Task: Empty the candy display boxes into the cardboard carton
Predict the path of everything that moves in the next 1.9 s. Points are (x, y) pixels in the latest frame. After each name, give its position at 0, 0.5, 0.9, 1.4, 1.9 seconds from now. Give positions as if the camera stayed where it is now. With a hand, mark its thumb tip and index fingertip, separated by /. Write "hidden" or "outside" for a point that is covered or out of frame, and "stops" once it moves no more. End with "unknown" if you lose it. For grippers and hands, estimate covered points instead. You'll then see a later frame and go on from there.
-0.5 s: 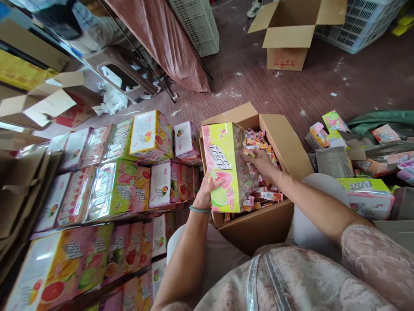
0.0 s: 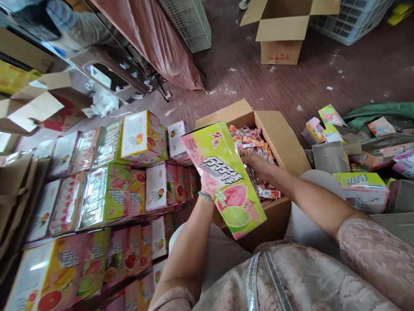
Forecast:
green guava candy display box: (224, 179) (227, 160) (226, 162) (218, 155) (222, 149)
right hand: (226, 159)/(234, 159) (238, 143)/(247, 147) (240, 138)/(253, 146) (238, 131)/(248, 146) (239, 132)/(236, 145)

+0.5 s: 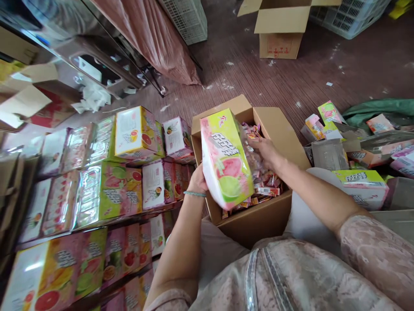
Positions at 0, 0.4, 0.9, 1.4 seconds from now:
green guava candy display box: (227, 159) (225, 160) (218, 154) (221, 148)
left hand: (216, 160)/(222, 157) (212, 160)/(213, 156) (206, 155)/(205, 152) (204, 153)/(205, 146)
right hand: (238, 141)/(247, 146) (240, 136)/(253, 144) (238, 129)/(248, 144) (239, 130)/(236, 144)

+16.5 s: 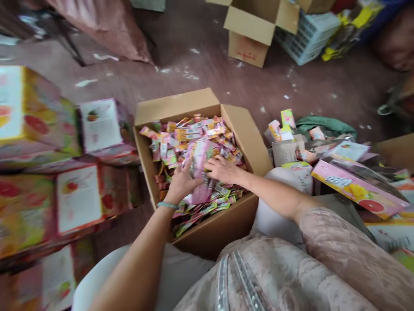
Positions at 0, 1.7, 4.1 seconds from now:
purple passion fruit candy display box: (201, 170) (196, 159) (216, 161)
left hand: (204, 178)/(193, 158) (167, 156)/(170, 155) (198, 178)/(181, 158)
right hand: (210, 176)/(213, 177) (224, 131)/(230, 137) (243, 137)/(235, 149)

